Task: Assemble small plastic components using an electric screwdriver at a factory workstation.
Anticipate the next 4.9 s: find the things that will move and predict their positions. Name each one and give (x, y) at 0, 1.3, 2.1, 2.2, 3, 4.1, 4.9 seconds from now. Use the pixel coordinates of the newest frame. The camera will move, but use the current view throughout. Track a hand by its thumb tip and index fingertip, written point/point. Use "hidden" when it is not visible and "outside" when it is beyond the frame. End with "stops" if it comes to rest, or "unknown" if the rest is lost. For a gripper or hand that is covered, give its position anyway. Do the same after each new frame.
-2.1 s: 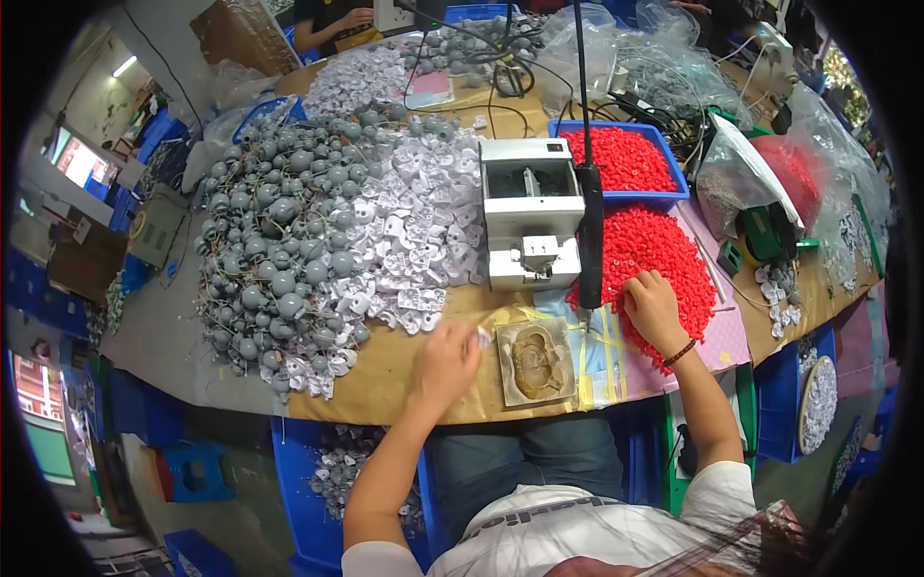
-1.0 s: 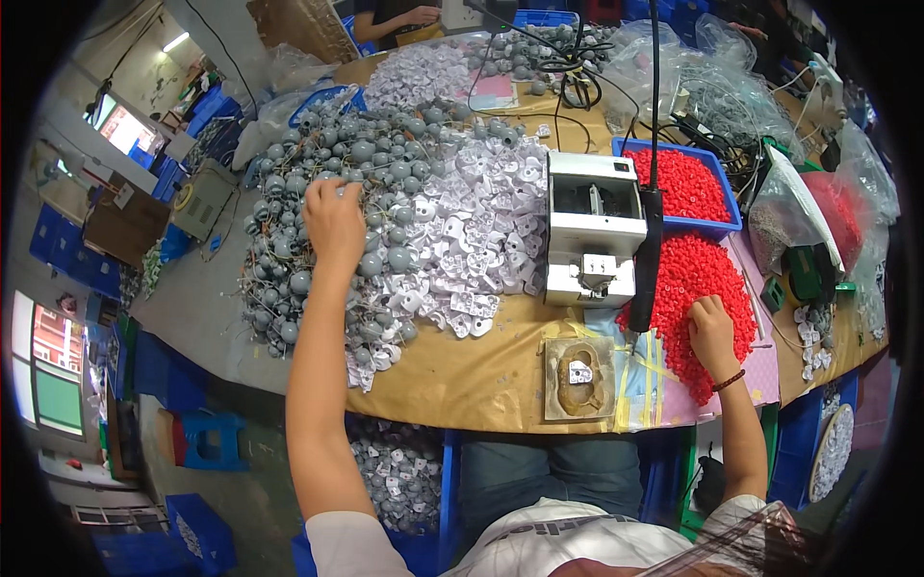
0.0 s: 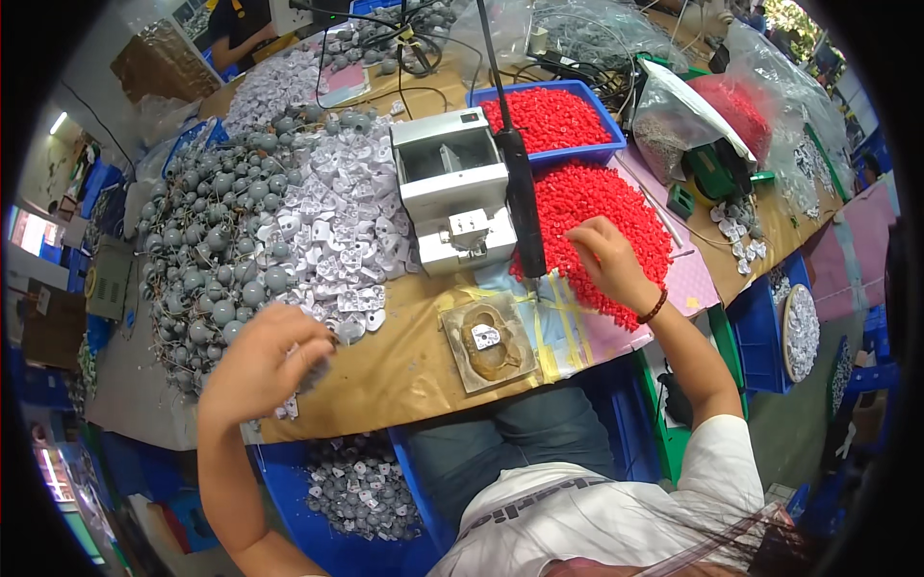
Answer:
grey plastic ball with wires: (348, 332) (472, 402) (451, 374) (452, 371) (538, 307) (484, 325) (483, 323)
left hand: (321, 349)/(318, 349) (488, 406)/(484, 379) (467, 388)/(470, 364) (468, 384)/(470, 357) (478, 371)/(480, 339) (477, 365)/(480, 344) (479, 362)/(479, 341)
right hand: (574, 252)/(568, 242) (503, 352)/(491, 344) (507, 359)/(487, 341) (508, 359)/(487, 342) (516, 316)/(520, 297) (487, 340)/(480, 309) (491, 336)/(482, 300)

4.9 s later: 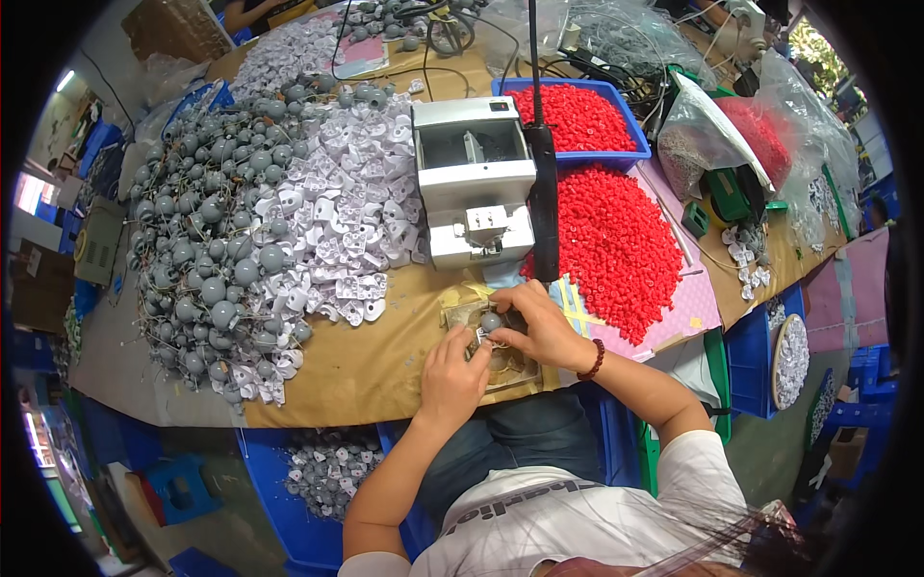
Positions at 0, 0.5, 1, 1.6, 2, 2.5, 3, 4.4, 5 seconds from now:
black electric screwdriver: (543, 202) (543, 202) (603, 156) (518, 216) (537, 259) (543, 273) (556, 307) (557, 245) (544, 204)
left hand: (481, 362)/(484, 341) (488, 345)/(485, 323) (488, 346)/(485, 324) (489, 346)/(482, 325) (489, 345)/(482, 328) (486, 346)/(483, 327) (489, 347)/(482, 332) (484, 344)/(475, 318) (485, 349)/(479, 330)
right hand: (497, 337)/(493, 299) (536, 223)/(555, 189) (525, 184)/(558, 118) (472, 259)/(483, 201) (483, 302)/(495, 236) (485, 311)/(506, 249) (478, 337)/(484, 319) (507, 276)/(521, 248) (491, 309)/(490, 298)

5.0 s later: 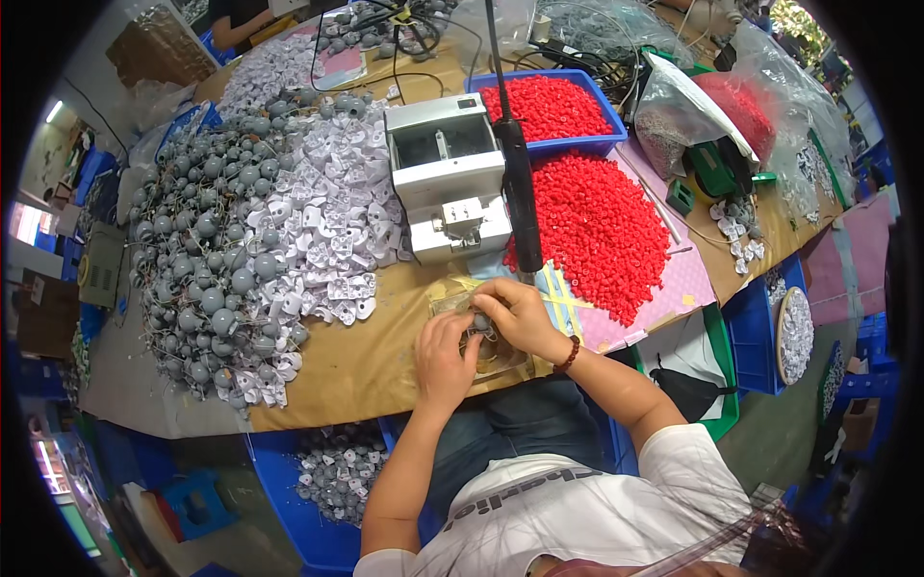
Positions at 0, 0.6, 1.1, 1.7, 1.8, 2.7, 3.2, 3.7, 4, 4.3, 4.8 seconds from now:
white plastic plate: (475, 332) (409, 442) hidden hidden hidden hidden hidden hidden hidden hidden hidden
grey plastic ball with wires: (479, 322) (415, 437) hidden hidden hidden hidden hidden hidden hidden hidden hidden
white plastic plate: hidden hidden (358, 302) (470, 330) (484, 323) stops
small red plastic piece: hidden hidden hidden (536, 281) (520, 294) (492, 317) (474, 331) (474, 331) (474, 331) (474, 331) hidden
grey plastic ball with wires: hidden hidden hidden hidden hidden hidden (223, 196) (309, 207) (372, 218) (420, 177) (440, 371)
left hand: (475, 339)/(467, 320) (398, 441)/(404, 422) (367, 328)/(365, 306) (464, 335)/(466, 319) (481, 334)/(482, 313) (213, 246)/(200, 245) (177, 204)/(188, 206) (357, 257)/(357, 254) (343, 301)/(344, 281) (346, 316)/(335, 278) (453, 379)/(447, 334)
right hand: (476, 299)/(475, 289) (511, 310)/(507, 302) (560, 270)/(558, 266) (541, 283)/(539, 275) (524, 302)/(523, 294) (489, 342)/(482, 330) (497, 307)/(489, 292) (379, 251)/(362, 248) (388, 227)/(374, 219) (428, 198)/(412, 185) (473, 333)/(450, 303)

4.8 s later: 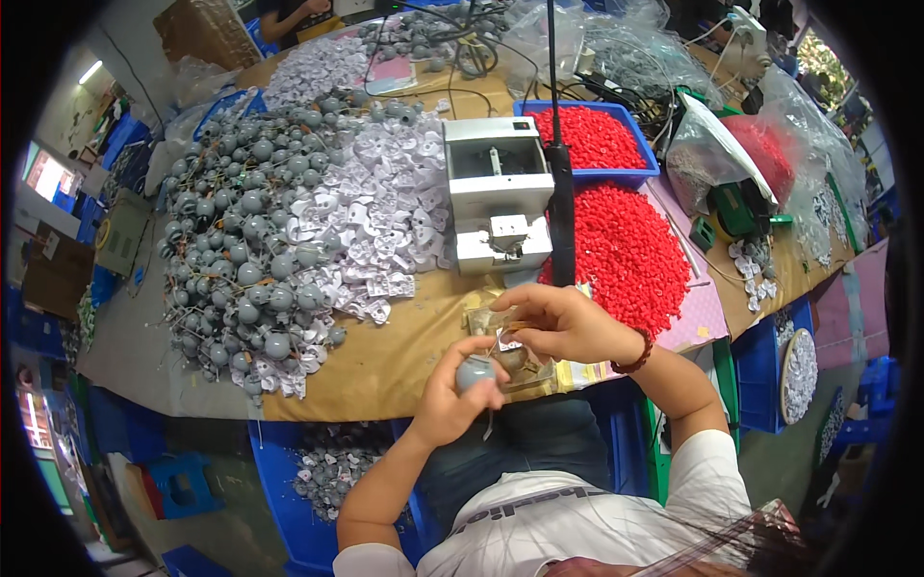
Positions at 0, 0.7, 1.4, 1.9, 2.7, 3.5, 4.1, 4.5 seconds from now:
black electric screwdriver: (562, 213) (562, 213) (562, 213) (562, 213) (562, 213) (563, 154) (552, 232) (554, 264)
grey plastic ball with wires: (475, 375) (504, 395) (556, 337) (548, 309) (507, 326) (508, 323) (506, 325) hidden
left hand: (487, 383)/(484, 341) (509, 400)/(508, 375) (492, 373)/(506, 339) (494, 370)/(505, 340) (509, 351)/(507, 320) stops
right hand: (512, 340)/(493, 310) (520, 365)/(513, 345) (565, 345)/(553, 323) (548, 321)/(535, 302) (538, 289)/(543, 264) (508, 174)/(530, 127) (506, 271)/(513, 225) (503, 299)/(517, 256)

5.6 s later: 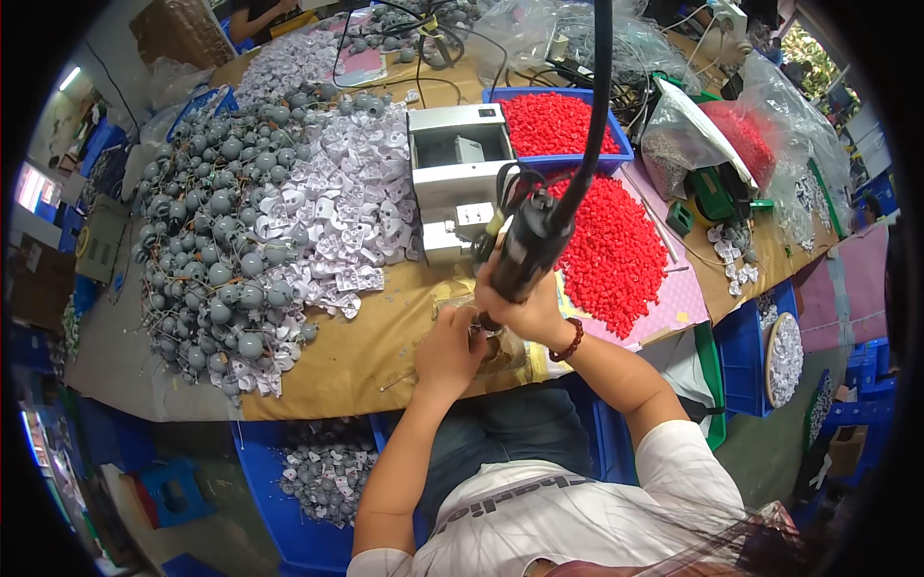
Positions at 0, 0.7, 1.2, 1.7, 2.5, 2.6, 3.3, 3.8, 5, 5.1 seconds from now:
black electric screwdriver: (524, 257) (526, 199) stops
white plastic plate: hidden hidden hidden hidden (387, 351) (418, 341) (477, 328) stops
small red plastic piece: hidden hidden hidden hidden (575, 258) (575, 257) (522, 298) (479, 329) hidden hidden
left hand: (479, 337)/(469, 315) (478, 342)/(471, 320) (477, 342)/(472, 321) (339, 418)/(333, 397) (391, 361)/(385, 343) (428, 357)/(420, 334) (283, 258)/(280, 244) (238, 207)/(234, 201) (477, 384)/(476, 362) (471, 383)/(473, 361)
right hand: (478, 287)/(487, 267) (483, 311)/(479, 302) (470, 282)/(469, 283) (554, 276)/(552, 270) (573, 260)/(578, 255) (571, 263)/(574, 257) (486, 341)/(483, 334) (489, 342)/(483, 333) (494, 349)/(485, 338) (496, 355)/(488, 341)

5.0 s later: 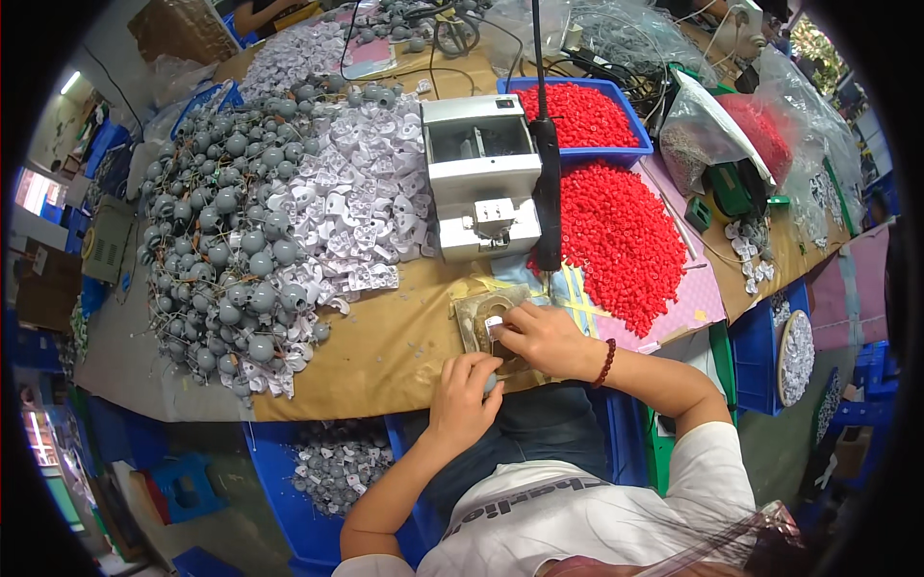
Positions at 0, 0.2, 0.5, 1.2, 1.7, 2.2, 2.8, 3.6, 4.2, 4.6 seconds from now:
black electric screwdriver: (547, 195) (547, 195) (547, 195) (547, 195) (547, 195) (547, 195) (547, 195) (547, 195) (559, 182) (542, 132)
grey plastic ball with wires: (489, 382) (487, 379) (475, 366) (549, 328) (549, 300) (502, 317) stops
left hand: (495, 384)/(495, 362) (489, 384)/(492, 361) (484, 383)/(492, 361) (480, 362)/(495, 329) (482, 360)/(494, 330) (486, 360)/(494, 336) (491, 345)/(488, 324) (492, 344)/(490, 311) (497, 336)/(492, 312) (498, 336)/(492, 314)
right hand: (513, 349)/(504, 337) (515, 355)/(507, 340) (509, 361)/(503, 346) (555, 336)/(545, 315) (542, 314)/(529, 296) (505, 327)/(508, 308) (503, 327)/(501, 295) (502, 327)/(488, 295) (547, 196)/(577, 161) (485, 158)/(506, 108)

